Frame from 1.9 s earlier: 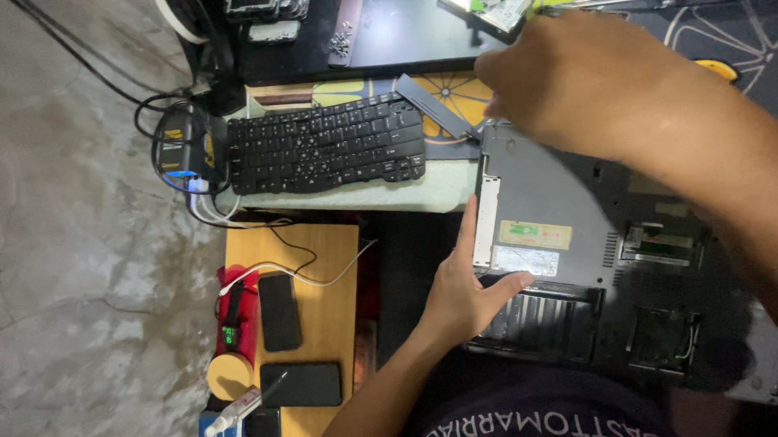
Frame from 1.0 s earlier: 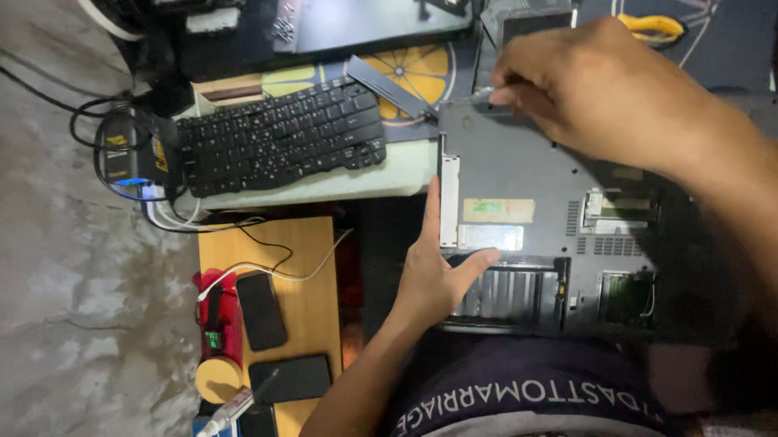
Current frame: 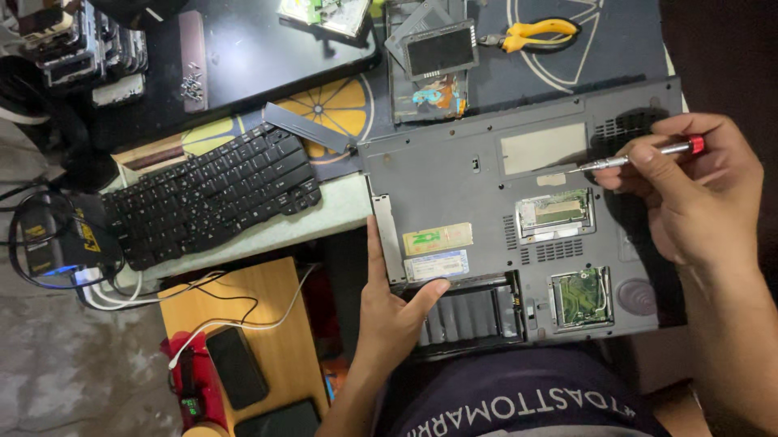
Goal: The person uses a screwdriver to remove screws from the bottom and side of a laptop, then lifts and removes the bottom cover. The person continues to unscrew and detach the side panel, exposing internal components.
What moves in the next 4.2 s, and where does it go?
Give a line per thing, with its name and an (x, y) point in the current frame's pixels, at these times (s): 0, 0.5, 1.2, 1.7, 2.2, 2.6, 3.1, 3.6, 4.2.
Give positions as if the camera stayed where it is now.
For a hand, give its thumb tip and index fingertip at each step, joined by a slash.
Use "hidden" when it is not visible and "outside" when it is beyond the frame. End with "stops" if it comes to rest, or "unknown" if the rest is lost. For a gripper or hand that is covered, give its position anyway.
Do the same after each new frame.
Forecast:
silver precision screwdriver with red cap: (638, 158) (501, 226) (424, 282) (483, 221) (541, 160) (589, 110) (588, 110) (590, 114) (578, 119)
left hand: (443, 282)/(369, 217) (438, 287)/(355, 213) (440, 287)/(358, 215) (427, 291)/(357, 218) (437, 286)/(357, 217) (445, 277)/(369, 208) (486, 184)/(461, 121) (517, 142)/(511, 113) (510, 138)/(496, 128)
right hand: (644, 146)/(664, 129) (509, 230)/(520, 193) (427, 295)/(419, 266) (404, 335)/(394, 328) (420, 350)/(396, 324) (595, 97)/(625, 84) (595, 98)/(618, 89) (595, 110)/(619, 99) (579, 111)/(600, 101)

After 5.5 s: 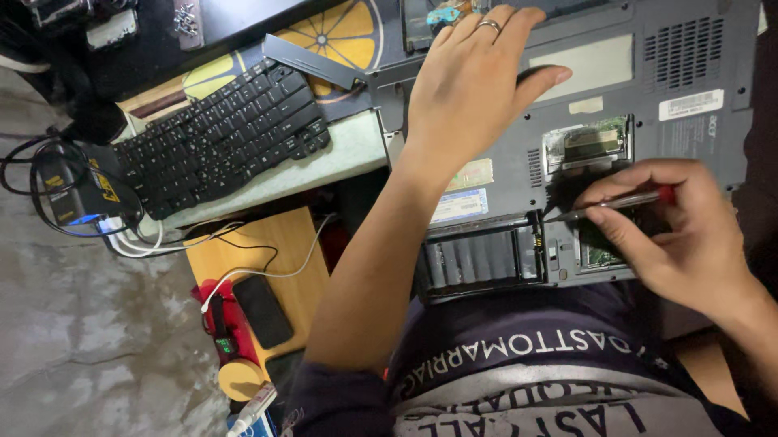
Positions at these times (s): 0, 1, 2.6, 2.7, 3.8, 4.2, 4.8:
silver precision screwdriver with red cap: (611, 205) (598, 225) (583, 235) (583, 233) (677, 142) (659, 144) (651, 195)
right hand: (599, 214)/(628, 174) (568, 257)/(539, 229) (586, 243)/(528, 235) (587, 246)/(531, 235) (670, 143)/(726, 85) (648, 151)/(705, 91) (653, 211)/(652, 193)

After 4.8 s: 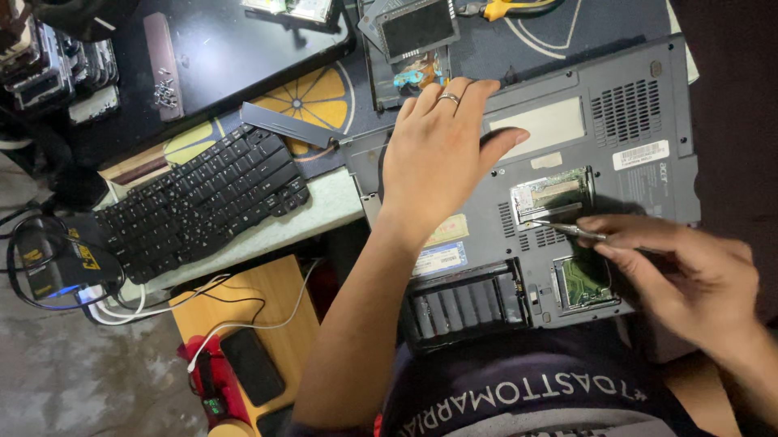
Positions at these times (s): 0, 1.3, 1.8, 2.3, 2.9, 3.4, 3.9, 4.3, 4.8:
silver precision screwdriver with red cap: (608, 238) (552, 161) (563, 170) (658, 168) (607, 143) (585, 142) (608, 150) (608, 159) (613, 162)
right hand: (612, 252)/(608, 236) (542, 154)/(553, 124) (562, 165)/(566, 134) (648, 175)/(672, 137) (578, 154)/(593, 103) (554, 154)/(577, 109) (586, 160)/(600, 125) (590, 162)/(606, 120) (602, 154)/(610, 119)

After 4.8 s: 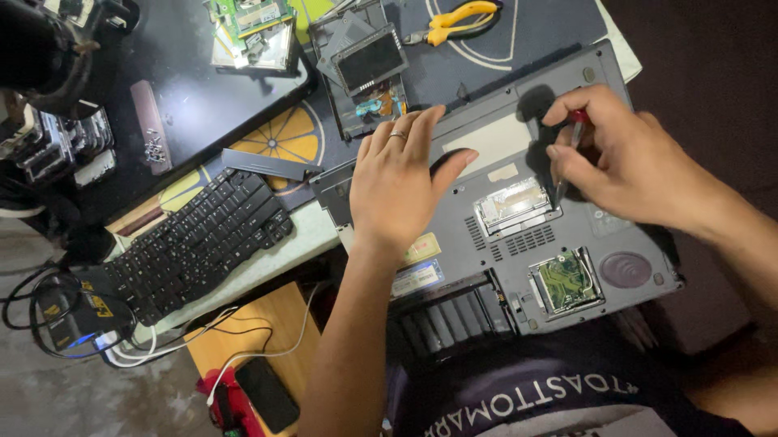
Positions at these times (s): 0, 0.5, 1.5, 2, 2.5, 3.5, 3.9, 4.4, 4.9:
silver precision screwdriver with red cap: (568, 155) (561, 156) (643, 87) (678, 137) (658, 125) (715, 106) (715, 98) (622, 144) (568, 181)
gray Acer laptop: (490, 218) (490, 218) (490, 218) (490, 218) (490, 209) (483, 204) (479, 209) (481, 203) (481, 203)
left hand: (475, 153)/(433, 105) (555, 255)/(531, 215) (571, 250)/(543, 209) (574, 250)/(542, 207) (572, 246)/(540, 210) (521, 163)/(490, 95) (518, 174)/(492, 83) (499, 183)/(479, 101) (481, 182)/(477, 103)
right hand: (555, 149)/(557, 115) (545, 144)/(545, 134) (638, 66)/(647, 35) (710, 116)/(720, 101) (686, 97)/(698, 78) (756, 81)/(772, 62) (748, 82)/(753, 66) (617, 136)/(621, 141) (576, 177)/(600, 145)

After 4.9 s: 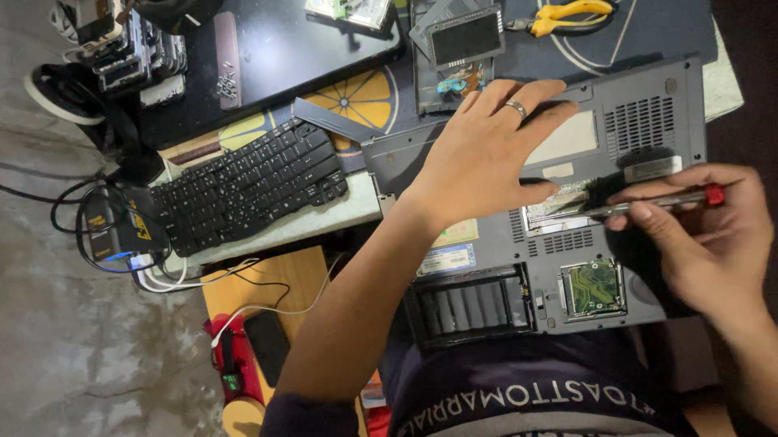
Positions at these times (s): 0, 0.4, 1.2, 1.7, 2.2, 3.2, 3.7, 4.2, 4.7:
silver precision screwdriver with red cap: (635, 206) (605, 193) (540, 168) (578, 192) (598, 243) (577, 274) (571, 274) (550, 282) (616, 276)
left hand: (548, 186)/(573, 105) (546, 184)/(565, 101) (514, 133)/(548, 77) (508, 130)/(542, 75) (509, 131)/(540, 79) (511, 136)/(546, 80) stops
right hand: (644, 205)/(681, 178) (607, 195)/(631, 157) (539, 172)/(540, 104) (571, 203)/(595, 147) (589, 250)/(612, 243) (590, 302)/(592, 299) (579, 305)/(570, 288) (550, 322)/(539, 289) (606, 291)/(600, 273)

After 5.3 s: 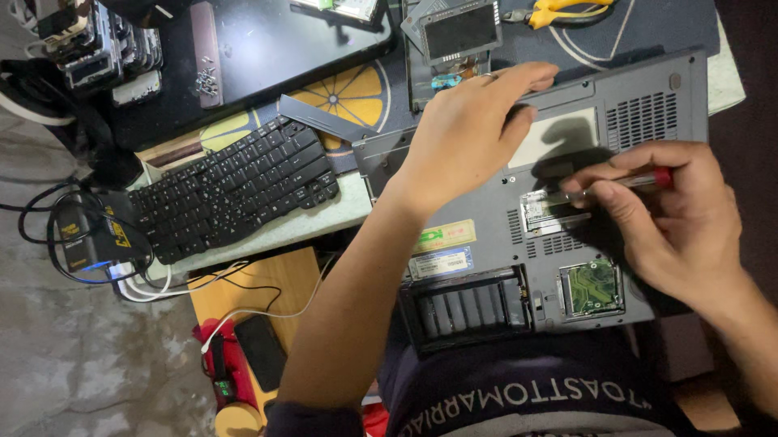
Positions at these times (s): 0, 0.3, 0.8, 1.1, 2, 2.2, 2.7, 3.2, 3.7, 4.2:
silver precision screwdriver with red cap: (604, 188) (593, 181) (587, 167) (582, 169) (600, 169) (600, 170) (585, 175) (575, 177) (575, 175) (575, 195)
left hand: (531, 110)/(549, 67) (536, 118)/(548, 68) (533, 123)/(551, 68) (532, 124)/(550, 68) (535, 119)/(550, 69) (536, 118)/(550, 68) (537, 119)/(548, 69) (536, 118)/(548, 65) (538, 118)/(550, 67) (540, 123)/(551, 69)
right hand: (607, 186)/(628, 159) (593, 174)/(614, 147) (579, 182)/(607, 138) (573, 184)/(595, 137) (593, 172)/(615, 152) (597, 172)/(619, 159) (586, 203)/(582, 180) (564, 198)/(572, 171) (563, 197)/(569, 170) (567, 212)/(584, 194)

